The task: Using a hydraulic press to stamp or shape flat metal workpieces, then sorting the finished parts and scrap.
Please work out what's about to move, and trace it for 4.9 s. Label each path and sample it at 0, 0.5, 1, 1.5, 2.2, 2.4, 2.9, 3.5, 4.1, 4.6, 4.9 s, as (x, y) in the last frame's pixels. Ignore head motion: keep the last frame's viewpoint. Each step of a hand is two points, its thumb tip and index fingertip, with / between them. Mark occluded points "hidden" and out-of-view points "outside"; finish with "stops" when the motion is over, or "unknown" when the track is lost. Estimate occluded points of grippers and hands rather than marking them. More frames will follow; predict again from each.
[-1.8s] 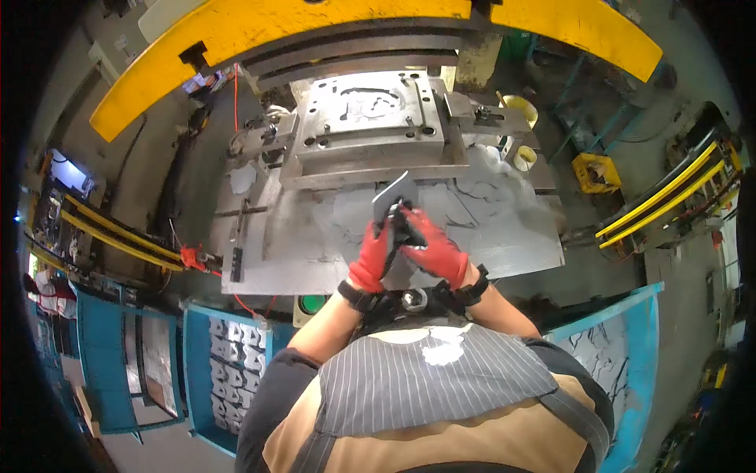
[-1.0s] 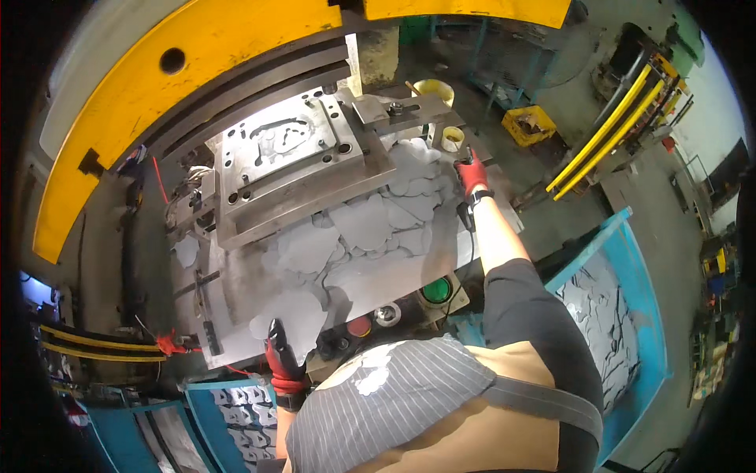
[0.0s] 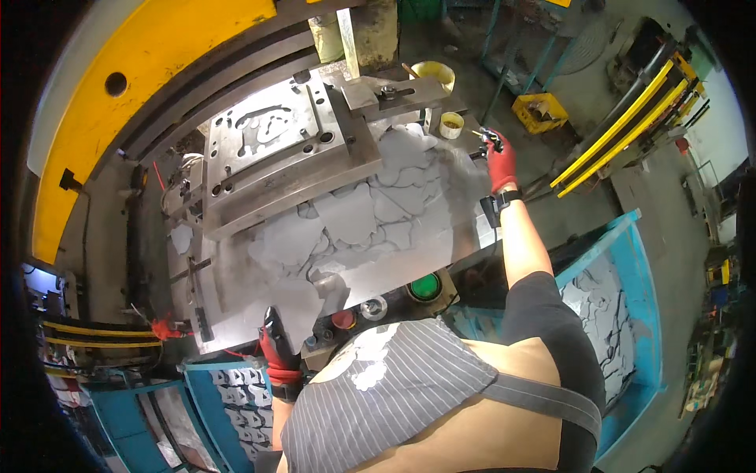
flat metal blank: (285, 307) (251, 326) (230, 338) (223, 345) (228, 344) (230, 341) (232, 335) (246, 326) (274, 311) (244, 319) (209, 237)
thin oil brush: (480, 134) (454, 100) (268, 113) (264, 115) (264, 115) (267, 113) (269, 112) (467, 126) hidden hidden hidden
left hand: (303, 335)/(274, 313) (276, 339)/(257, 323) (260, 348)/(241, 334) (257, 354)/(234, 342) (258, 354)/(237, 342) (261, 353)/(238, 341) (256, 347)/(238, 334) (266, 341)/(240, 327) (284, 325)/(273, 308) (268, 291)/(275, 274) (247, 300)/(257, 280)
right hand: (488, 139)/(490, 132) (479, 109)/(474, 104) (296, 99)/(294, 96) (294, 101)/(292, 98) (293, 102)/(290, 99) (298, 100)/(295, 97) (294, 102)/(295, 97) (493, 131)/(484, 128) (475, 154)/(469, 149) (334, 269)/(325, 264) (321, 185)/(312, 180)

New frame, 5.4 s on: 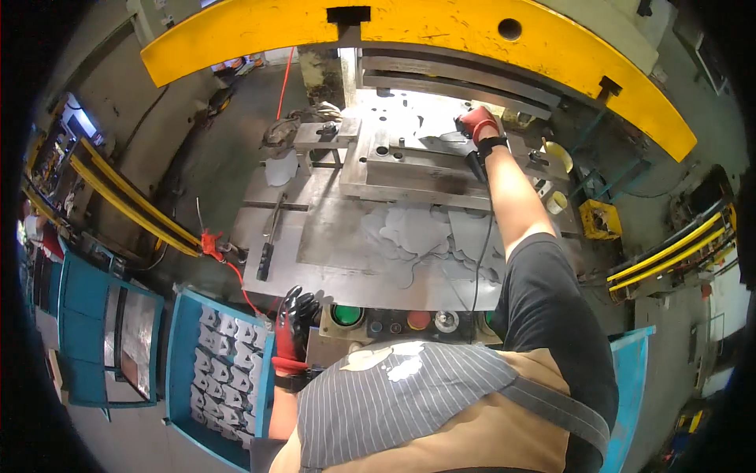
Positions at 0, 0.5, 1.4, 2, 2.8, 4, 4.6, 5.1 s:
flat metal blank: (442, 128) (442, 126) (433, 126) (468, 129) (468, 129) (453, 132) stops
long metal pliers: (272, 233) (272, 233) (272, 233) (248, 236) (384, 184) (425, 146) (302, 210) hidden
left hand: (297, 300)/(304, 286) (310, 288)/(315, 273) (303, 261)/(293, 244) (268, 238)/(265, 237) (377, 224)/(371, 205) (418, 154)/(420, 161) (317, 255)/(313, 238) (314, 327)/(315, 324)
right hand: (465, 116)/(474, 118) (449, 131)/(459, 112) (453, 154)/(459, 134) (480, 277)/(481, 256) (465, 280)/(466, 259) (483, 301)/(485, 282) (526, 321)/(523, 319) (504, 324)/(504, 315)

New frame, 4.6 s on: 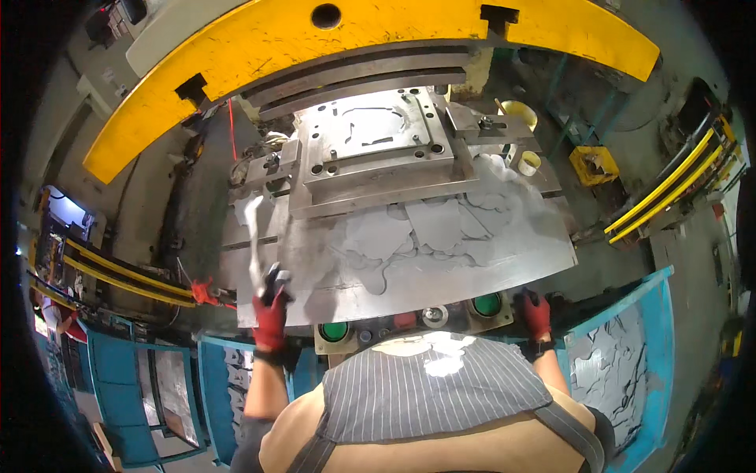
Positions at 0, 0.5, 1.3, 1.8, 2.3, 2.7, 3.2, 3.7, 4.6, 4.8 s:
flat metal blank: (376, 127) (376, 127) (376, 127) (376, 127) (376, 127) (376, 127) (371, 127) (266, 212) (272, 237) (272, 237)
flat metal blank: (435, 225) (435, 225) (435, 225) (435, 225) (440, 224) (445, 220) (496, 259) (459, 252) (476, 253) (482, 248)
long metal pliers: (256, 251) hidden hidden hidden (239, 344) (312, 210) (349, 150) (257, 254) (227, 265) (225, 322)
left hand: (281, 288)/(275, 273) (317, 349)/(317, 346) (332, 332)/(329, 331) (315, 334)/(318, 334) (260, 353)/(259, 350) (314, 242)/(315, 232) (351, 159)/(345, 157) (276, 284)/(270, 277) (244, 279)/(249, 268) (258, 327)/(251, 321)
right hand: (520, 296)/(518, 293) (499, 303)/(499, 293) (491, 310)/(493, 297) (499, 307)/(501, 303) (440, 253)/(442, 214) (462, 244)/(462, 222) (508, 290)/(510, 270) (485, 276)/(481, 258) (490, 287)/(496, 265) (491, 279)/(498, 260)

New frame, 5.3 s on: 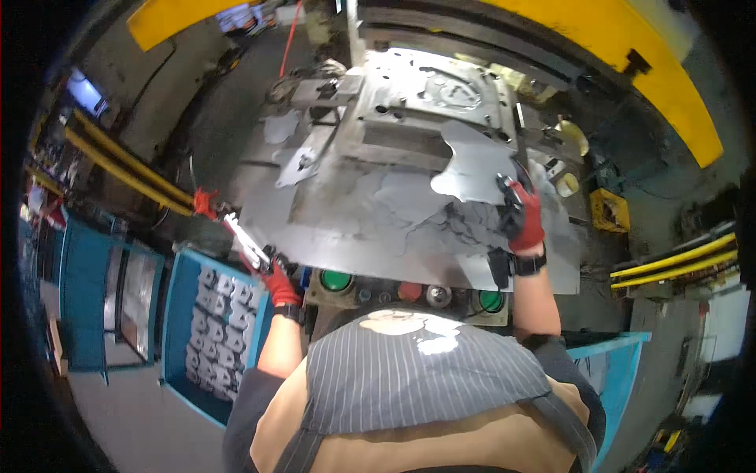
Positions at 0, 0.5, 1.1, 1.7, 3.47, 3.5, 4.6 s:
flat metal blank: (475, 164) (477, 92) (455, 96) (464, 94) stops
flat metal blank: hidden hidden hidden (542, 186) (533, 181) (531, 179) (539, 264)
long metal pliers: (246, 242) (266, 224) (253, 238) hidden (253, 299) (252, 301) (436, 113)
left hand: (273, 256)/(267, 248) (291, 242)/(285, 234) (275, 256)/(269, 251) (309, 279)/(309, 270) (266, 301)/(271, 297) (264, 304)/(268, 300) (439, 121)/(431, 115)
right hand: (507, 185)/(508, 167) (497, 89)/(499, 92) (458, 92)/(478, 75) (500, 316)/(501, 306) (525, 182)/(534, 163) (522, 182)/(531, 163) (540, 289)/(541, 281)

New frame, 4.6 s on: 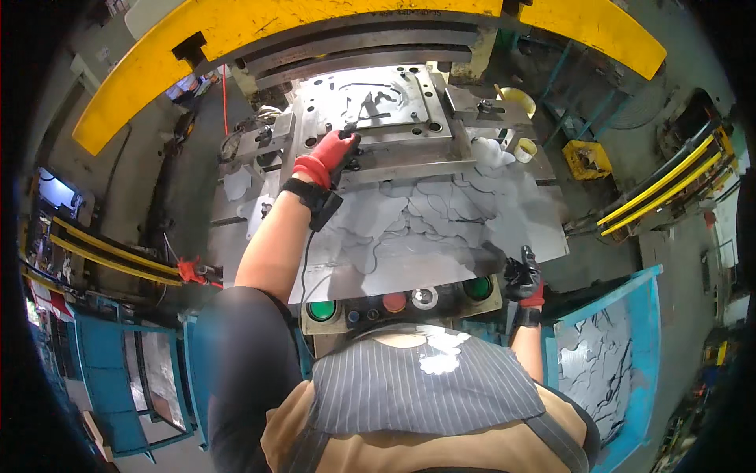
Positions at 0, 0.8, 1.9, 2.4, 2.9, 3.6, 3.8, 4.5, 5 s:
flat metal blank: (373, 104) (244, 201) (258, 217) stops
flat metal blank: (513, 232) (493, 216) (377, 99) (369, 101) stops
long metal pliers: (351, 128) (237, 241) (253, 269) (247, 308) (224, 317) hidden hidden hidden (245, 373)
left hand: (356, 135)/(348, 131) (246, 264)/(250, 261) (263, 296)/(266, 295) (263, 327)/(268, 328) (254, 325)/(257, 320) (312, 318)/(310, 304) (311, 310)/(307, 297) (304, 314)/(301, 307) (262, 361)/(263, 358)
right hand: (518, 257)/(518, 248) (504, 238)/(499, 233) (401, 107)/(396, 100) (379, 105)/(395, 83) (469, 129)/(467, 117) (476, 283)/(480, 273) (480, 287)/(484, 276) (492, 291)/(498, 279) (491, 150)/(511, 167)

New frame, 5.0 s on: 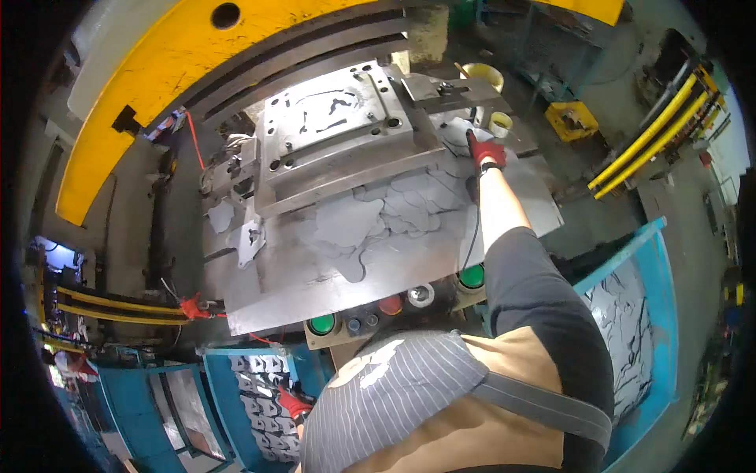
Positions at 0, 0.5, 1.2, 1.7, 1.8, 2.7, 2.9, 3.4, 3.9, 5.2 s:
flat metal blank: (326, 110) (326, 110) (326, 110) (326, 110) (326, 110) (225, 224) (228, 255) (249, 240) (252, 240) (244, 245)
stack of flat metal blanks: (459, 134) (475, 135) (417, 194) (405, 202) stops
flat metal blank: hidden hidden (458, 144) (458, 144) (458, 144) (465, 146) (475, 148) (517, 173) (503, 169) (323, 108)
long metal pliers: (265, 393) (260, 402) (236, 283) (289, 157) (305, 136) (232, 276) (231, 292) (244, 268) (237, 264) (241, 314)
left hand: (278, 379)/(279, 375) (274, 398)/(276, 394) (278, 309)/(267, 298) (292, 188)/(297, 187) (307, 154)/(312, 158) (246, 304)/(251, 305) (244, 309)/(250, 309) (249, 287)/(245, 283) (235, 277)/(233, 281) (257, 332)/(268, 327)
right hand: (467, 134)/(493, 147) (474, 144)/(479, 142) (437, 182)/(440, 177) (410, 222)/(416, 189) (427, 222)/(435, 191) (468, 159)/(485, 160) (492, 149)/(495, 146) (536, 207)/(538, 195) (530, 210)/(529, 199) (344, 104)/(349, 97)

